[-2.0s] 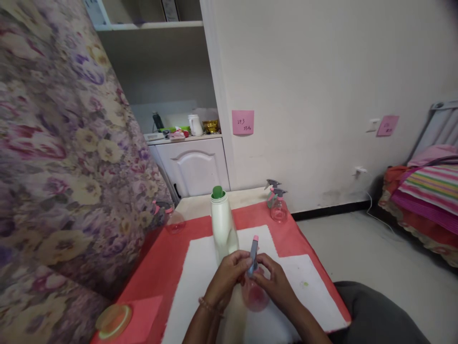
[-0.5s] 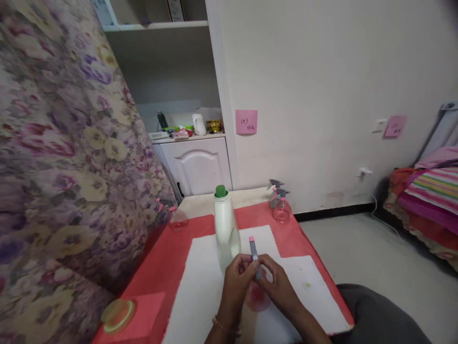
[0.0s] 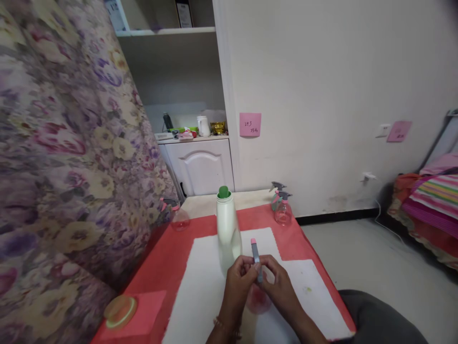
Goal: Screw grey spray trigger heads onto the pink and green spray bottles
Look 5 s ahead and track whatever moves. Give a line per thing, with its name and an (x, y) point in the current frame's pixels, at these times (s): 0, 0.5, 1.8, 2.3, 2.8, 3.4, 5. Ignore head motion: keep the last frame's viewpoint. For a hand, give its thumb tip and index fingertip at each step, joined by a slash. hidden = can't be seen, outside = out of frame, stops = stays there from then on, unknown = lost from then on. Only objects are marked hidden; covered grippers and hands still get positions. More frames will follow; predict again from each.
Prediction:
left hand: (259, 263)/(255, 266) (261, 265)/(256, 268) (261, 262)/(257, 265) (260, 262)/(258, 265) (260, 263)/(258, 265) (253, 261)/(254, 263) (269, 308)/(249, 273)
right hand: (256, 271)/(254, 267) (257, 274)/(257, 267) (258, 271)/(254, 266) (256, 272)/(256, 262) (256, 272)/(253, 265) (258, 292)/(263, 265) (272, 302)/(271, 277)

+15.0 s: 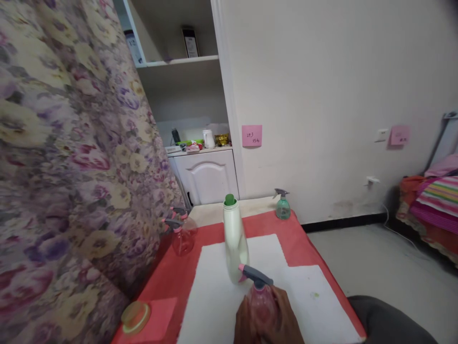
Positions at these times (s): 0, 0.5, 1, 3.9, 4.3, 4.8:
right hand: (262, 315)/(268, 287) (262, 322)/(264, 297) (260, 324)/(264, 292) unknown

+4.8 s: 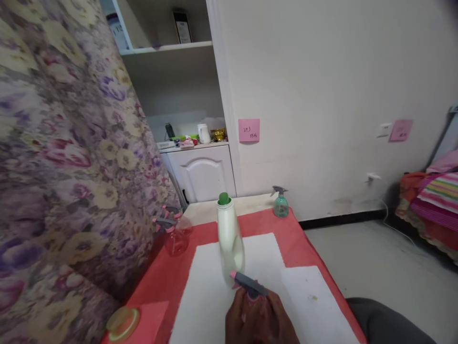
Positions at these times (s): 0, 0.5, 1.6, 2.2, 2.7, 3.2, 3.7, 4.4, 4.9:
grey spray trigger head: (250, 285) (250, 284) (249, 285) (247, 281) (234, 278) (233, 279) (220, 294) (197, 289) (201, 286)
left hand: (259, 299)/(255, 286) (259, 298)/(255, 287) (261, 295)/(255, 287) (259, 292)/(253, 287) (250, 290)/(241, 278) (249, 291)/(242, 275) (241, 300)/(234, 285) (190, 303)/(196, 288) (185, 304)/(193, 286)
right hand: (252, 326)/(260, 289) (256, 317)/(259, 290) (256, 319)/(261, 289) (255, 322)/(262, 290) (258, 334)/(262, 290) (260, 336)/(262, 290) (259, 336)/(263, 291) (259, 327)/(262, 293) (257, 328)/(260, 294)

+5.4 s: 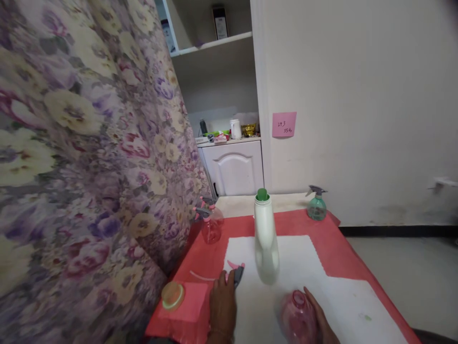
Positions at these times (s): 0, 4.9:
pink spray bottle: (298, 317) (282, 184)
right hand: (296, 325)/(303, 290) (299, 191)/(279, 172)

